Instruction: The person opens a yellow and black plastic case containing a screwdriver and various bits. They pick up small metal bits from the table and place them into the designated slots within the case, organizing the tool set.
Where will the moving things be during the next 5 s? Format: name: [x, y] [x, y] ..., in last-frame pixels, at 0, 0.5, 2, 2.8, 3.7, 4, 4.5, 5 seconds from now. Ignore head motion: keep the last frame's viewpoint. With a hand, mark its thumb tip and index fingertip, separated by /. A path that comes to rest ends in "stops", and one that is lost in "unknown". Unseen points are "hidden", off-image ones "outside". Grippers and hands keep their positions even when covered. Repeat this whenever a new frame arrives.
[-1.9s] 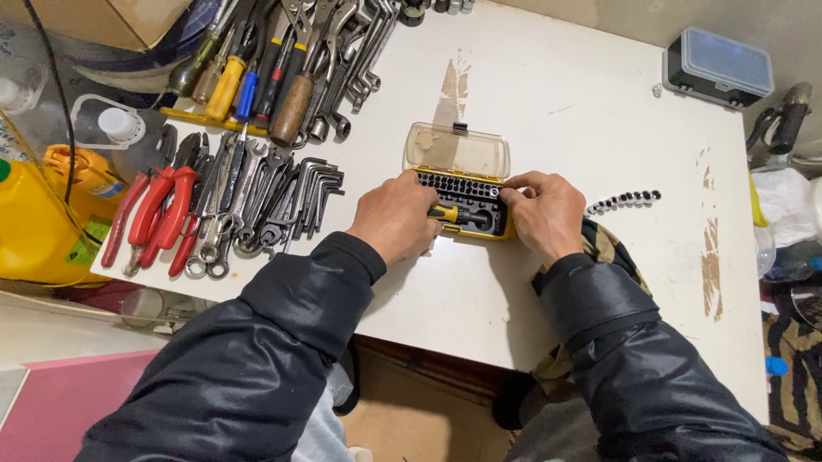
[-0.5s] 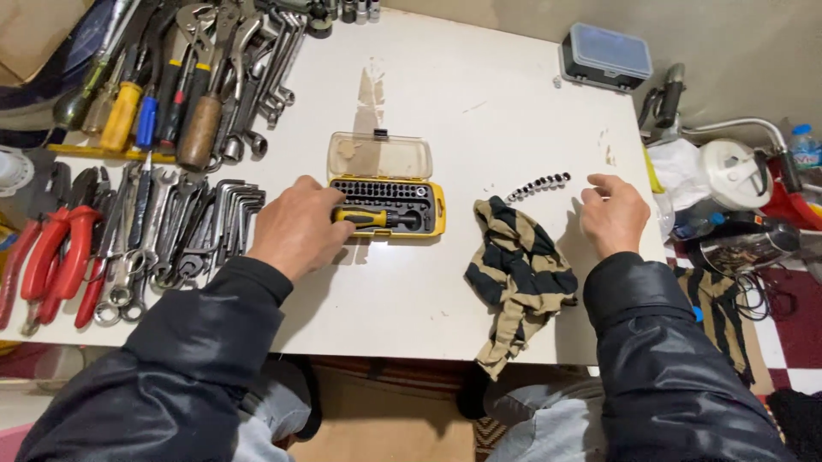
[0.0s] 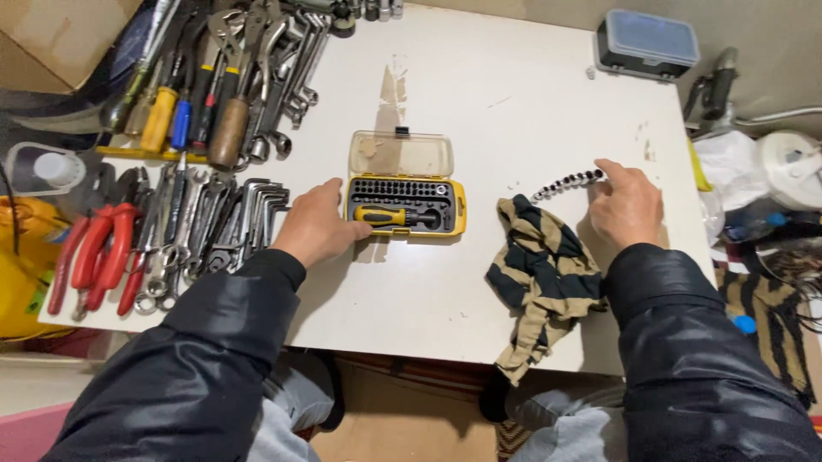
small chrome socket: [598, 175] [602, 176] [446, 199] hidden [449, 200] stops
small chrome socket: [590, 176] [590, 176] [590, 176] [590, 176] [590, 176] [590, 176] [593, 178] [487, 178]
left hand: [370, 231]/[336, 185] [368, 232]/[356, 206] [378, 241]/[351, 209] [377, 240]/[352, 209] [377, 243]/[351, 196] stops
right hand: [601, 186]/[599, 164] [602, 181]/[600, 167] [450, 202]/[450, 192] [447, 196]/[472, 190] [522, 156]/[521, 152] [597, 178]/[598, 156] [584, 188]/[588, 174] [488, 183]/[492, 166]

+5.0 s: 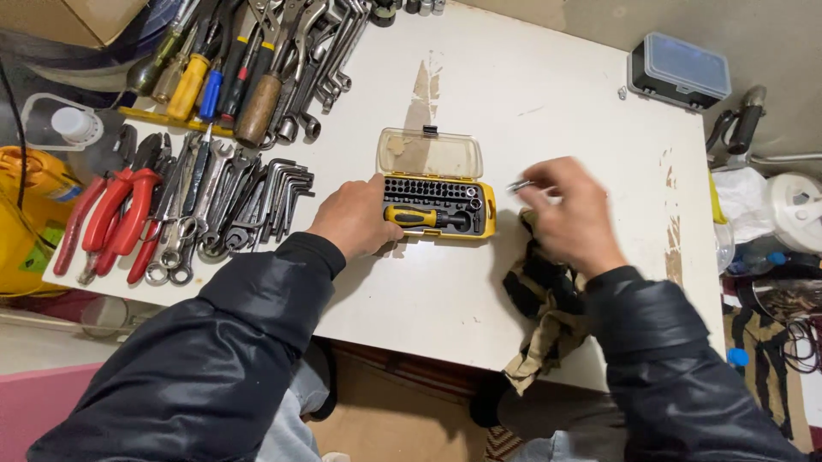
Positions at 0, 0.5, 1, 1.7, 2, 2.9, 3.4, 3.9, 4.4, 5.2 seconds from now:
small chrome socket: [519, 186] [469, 200] [466, 199] hidden hidden [464, 202] stops
small chrome socket: [603, 195] [603, 195] [603, 195] [603, 195] [603, 195] [603, 195] [603, 195] [603, 195] [603, 198] [460, 197]
left hand: [404, 236]/[378, 187] [400, 236]/[376, 186] [402, 234]/[377, 198] [402, 235]/[377, 199] [402, 236]/[378, 197] [404, 238]/[378, 185] [399, 234]/[383, 206] [400, 233]/[384, 205] [398, 234]/[384, 204] [401, 236]/[375, 182]
right hand: [519, 192]/[525, 175] [465, 207]/[469, 197] [459, 206]/[465, 196] [461, 198]/[495, 191] [463, 195]/[498, 187] [501, 162]/[526, 152] [624, 161]/[622, 151] [603, 203]/[611, 184] [600, 202]/[602, 193] [460, 202]/[460, 194]

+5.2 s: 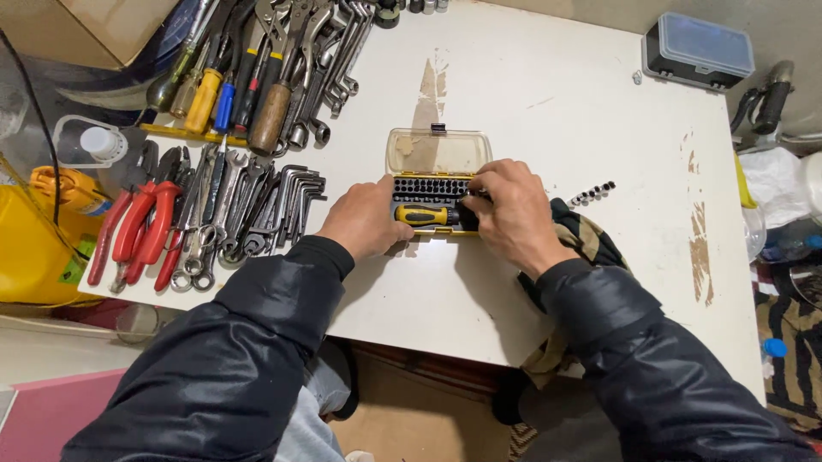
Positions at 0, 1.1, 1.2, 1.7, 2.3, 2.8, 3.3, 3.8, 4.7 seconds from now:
small chrome socket: [611, 185] [611, 185] [611, 185] [611, 185] [611, 185] [611, 185] [611, 185] [620, 183] [453, 197]
right hand: [470, 198]/[471, 190] [458, 198]/[460, 193] [461, 197]/[461, 191] [462, 198]/[461, 196] [461, 197]/[463, 193] [564, 145]/[560, 136] [613, 194]/[609, 174] [617, 188]/[625, 179] [454, 204]/[455, 196]

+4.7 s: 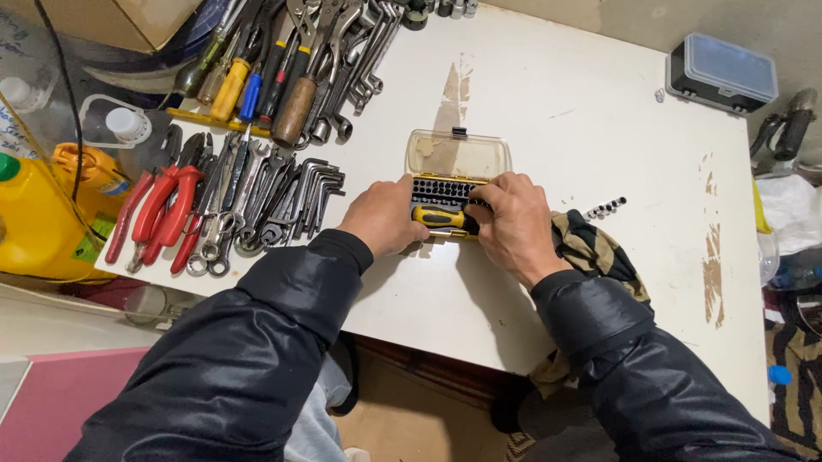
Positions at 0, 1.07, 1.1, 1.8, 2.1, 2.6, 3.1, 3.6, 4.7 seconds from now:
small chrome socket: [620, 201] [620, 201] [620, 201] [620, 201] [620, 201] [620, 201] [625, 201] [561, 174] [457, 198]
right hand: [473, 208]/[474, 200] [470, 202]/[470, 200] [470, 202]/[469, 201] [489, 190]/[479, 185] [623, 171]/[618, 159] [630, 209]/[623, 193] [627, 208]/[622, 197] [568, 174]/[570, 165] [464, 204]/[459, 196]

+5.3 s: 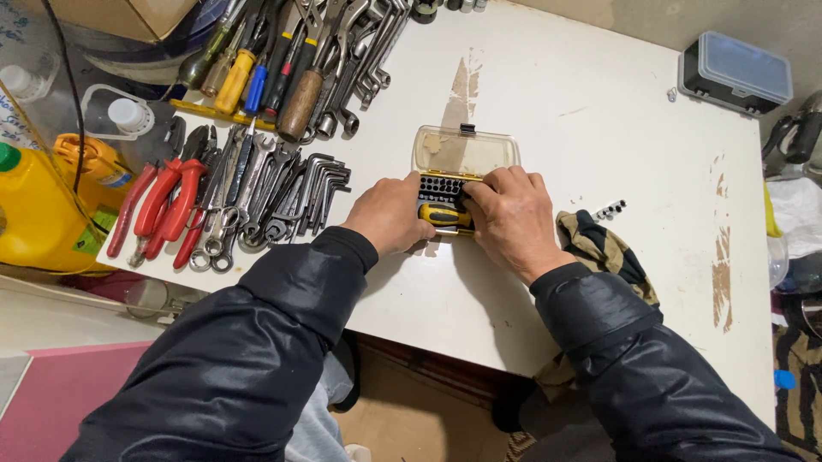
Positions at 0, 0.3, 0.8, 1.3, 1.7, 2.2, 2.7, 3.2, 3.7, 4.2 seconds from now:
small chrome socket: [622, 204] [622, 204] [622, 204] [622, 204] [624, 205] [638, 208] [512, 189] hidden hidden hidden
right hand: [468, 200]/[468, 192] [476, 199]/[465, 198] [546, 172]/[534, 157] [639, 210]/[626, 194] [628, 212]/[620, 199] [631, 212]/[632, 205] [516, 195]/[517, 184] [467, 204]/[464, 191] [461, 196]/[457, 192] [463, 196]/[460, 194]

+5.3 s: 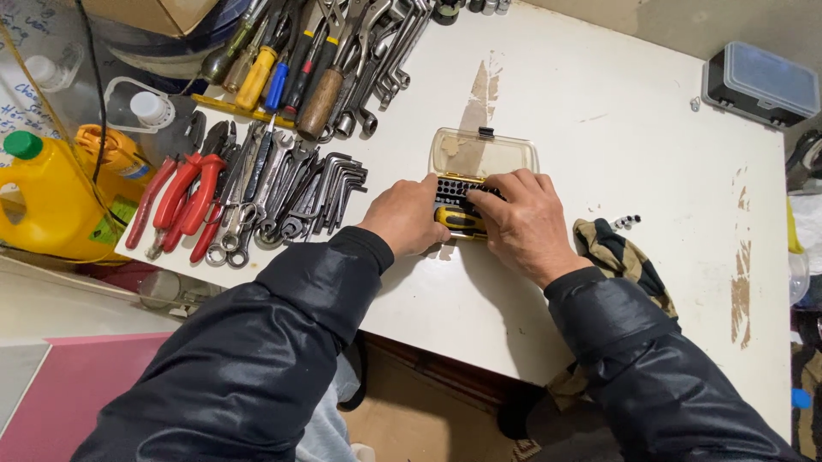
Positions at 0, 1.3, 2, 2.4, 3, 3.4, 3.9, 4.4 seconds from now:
small chrome socket: [636, 219] [636, 219] [636, 223] [559, 191] hidden hidden hidden hidden
right hand: [481, 201]/[472, 199] [645, 233]/[645, 205] [645, 230]/[639, 218] [566, 195]/[564, 182] [466, 200]/[462, 197] stops

